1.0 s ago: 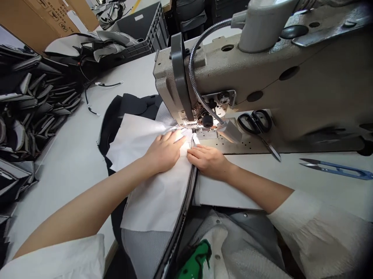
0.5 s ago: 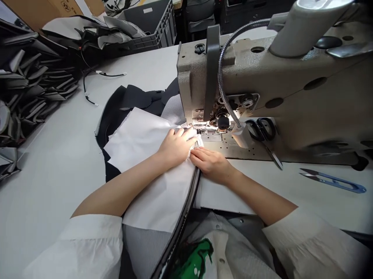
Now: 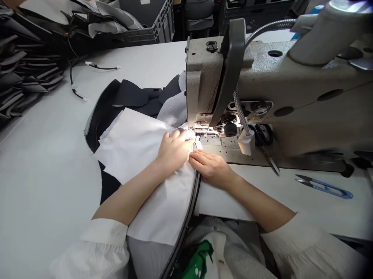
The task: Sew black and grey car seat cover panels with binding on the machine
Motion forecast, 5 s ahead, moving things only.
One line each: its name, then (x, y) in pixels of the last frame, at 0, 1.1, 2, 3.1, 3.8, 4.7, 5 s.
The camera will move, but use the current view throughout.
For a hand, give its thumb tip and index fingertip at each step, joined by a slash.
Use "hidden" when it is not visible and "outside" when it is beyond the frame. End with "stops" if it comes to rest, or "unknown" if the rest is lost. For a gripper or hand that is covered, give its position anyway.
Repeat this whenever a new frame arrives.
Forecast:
white striped binding strip: (198, 144) (202, 145) (212, 191) (215, 192) (205, 187) (204, 186) (199, 186)
left hand: (185, 145)/(191, 143) (190, 147)/(195, 145) (199, 184)/(195, 163) (196, 169)/(199, 146) (195, 167)/(197, 144) (194, 167)/(196, 144) unknown
right hand: (197, 163)/(190, 163) (206, 163)/(194, 163) (211, 164)/(206, 164) (209, 161)/(203, 163) (202, 149)/(203, 145) (201, 150)/(203, 152) (200, 146)/(201, 147)

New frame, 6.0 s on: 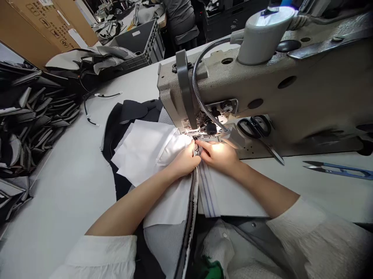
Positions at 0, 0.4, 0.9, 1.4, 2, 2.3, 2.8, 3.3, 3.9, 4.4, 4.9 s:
black and grey car seat cover with orange stripe: (155, 166) (154, 166) (151, 164) (151, 160) (153, 160) (152, 159) (154, 150) (155, 149) (151, 151) (147, 154) (125, 188)
white striped binding strip: (208, 188) (212, 189) (212, 188) (213, 189) (215, 189) (215, 190) (216, 190) (213, 188) (212, 188) (211, 185) (180, 195)
black-handled scissors: (260, 137) (260, 137) (260, 137) (260, 137) (260, 137) (260, 137) (260, 137) (260, 137) (260, 137) (263, 141) (227, 168)
right hand: (203, 150)/(198, 142) (205, 153)/(206, 153) (200, 144)/(199, 147) (200, 147)/(196, 143) (203, 147)/(202, 149) (202, 149)/(197, 147) (201, 149)/(196, 143) (200, 148)/(194, 142) (200, 155)/(195, 145) (259, 155)/(257, 147) (241, 164)/(231, 155)

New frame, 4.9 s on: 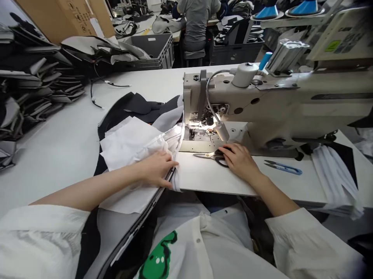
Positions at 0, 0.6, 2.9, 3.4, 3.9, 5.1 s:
black and grey car seat cover with orange stripe: (134, 159) (130, 147) (118, 113) (117, 143) (105, 167) (153, 153)
white striped binding strip: (175, 174) (186, 178) hidden (140, 178) hidden hidden
black-handled scissors: (214, 157) (197, 159) (242, 148) (242, 148) (242, 148) hidden
left hand: (171, 184)/(177, 169) (168, 133)/(168, 136) (97, 157)/(101, 154) (92, 122)/(89, 117) (149, 157)/(149, 145) (75, 171)/(63, 170)
right hand: (225, 155)/(218, 149) (208, 163)/(198, 156) (177, 167)/(171, 171) (172, 156)/(158, 151) unknown

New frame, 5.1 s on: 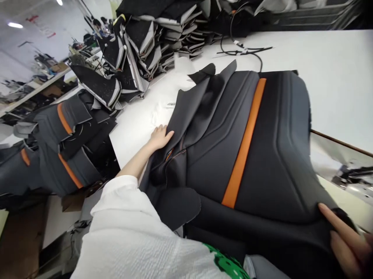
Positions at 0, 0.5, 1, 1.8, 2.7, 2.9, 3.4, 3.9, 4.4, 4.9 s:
black and grey car seat cover with orange stripe: (239, 159) (228, 138) (219, 135) (221, 137) (217, 129) (216, 130) (214, 128) (214, 128) (214, 129) (217, 130)
left hand: (172, 131)/(165, 124) (175, 148)/(164, 126) (171, 151)/(166, 158) (171, 148)/(175, 146) (177, 150)/(185, 145) (177, 151)/(184, 148) (177, 150)/(183, 146) (177, 150)/(184, 146) (177, 149)/(184, 144) (174, 151)/(183, 145)

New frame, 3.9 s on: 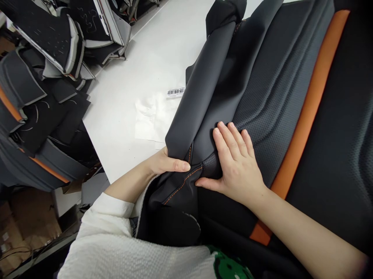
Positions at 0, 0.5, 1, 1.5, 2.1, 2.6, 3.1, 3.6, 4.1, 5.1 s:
black and grey car seat cover with orange stripe: (265, 133) (264, 134) (267, 134) (267, 135) (267, 135) (265, 133) (267, 136) (266, 140) (261, 136) (251, 132)
left hand: (193, 168)/(201, 154) (193, 167)/(202, 153) (187, 165)/(198, 148) (185, 165)/(198, 148) (185, 165)/(197, 153) (183, 165)/(197, 148) (172, 137)/(185, 129) (179, 140)/(188, 138) (189, 153)/(187, 142) (183, 149)/(191, 135)
right hand: (197, 174)/(214, 129) (195, 174)/(213, 128) (194, 173)/(213, 127) (194, 173)/(213, 127) (195, 173)/(214, 127) (196, 167)/(212, 128) (202, 163)/(195, 158) (202, 164)/(196, 153) (204, 164)/(198, 152) (214, 166)/(202, 154)

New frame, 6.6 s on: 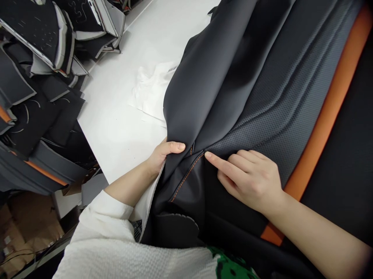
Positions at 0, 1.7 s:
black and grey car seat cover with orange stripe: (271, 128) (339, 160)
left hand: (186, 146)/(197, 134) (246, 177)/(257, 162)
right hand: (220, 165)/(207, 153) (252, 142)/(235, 145)

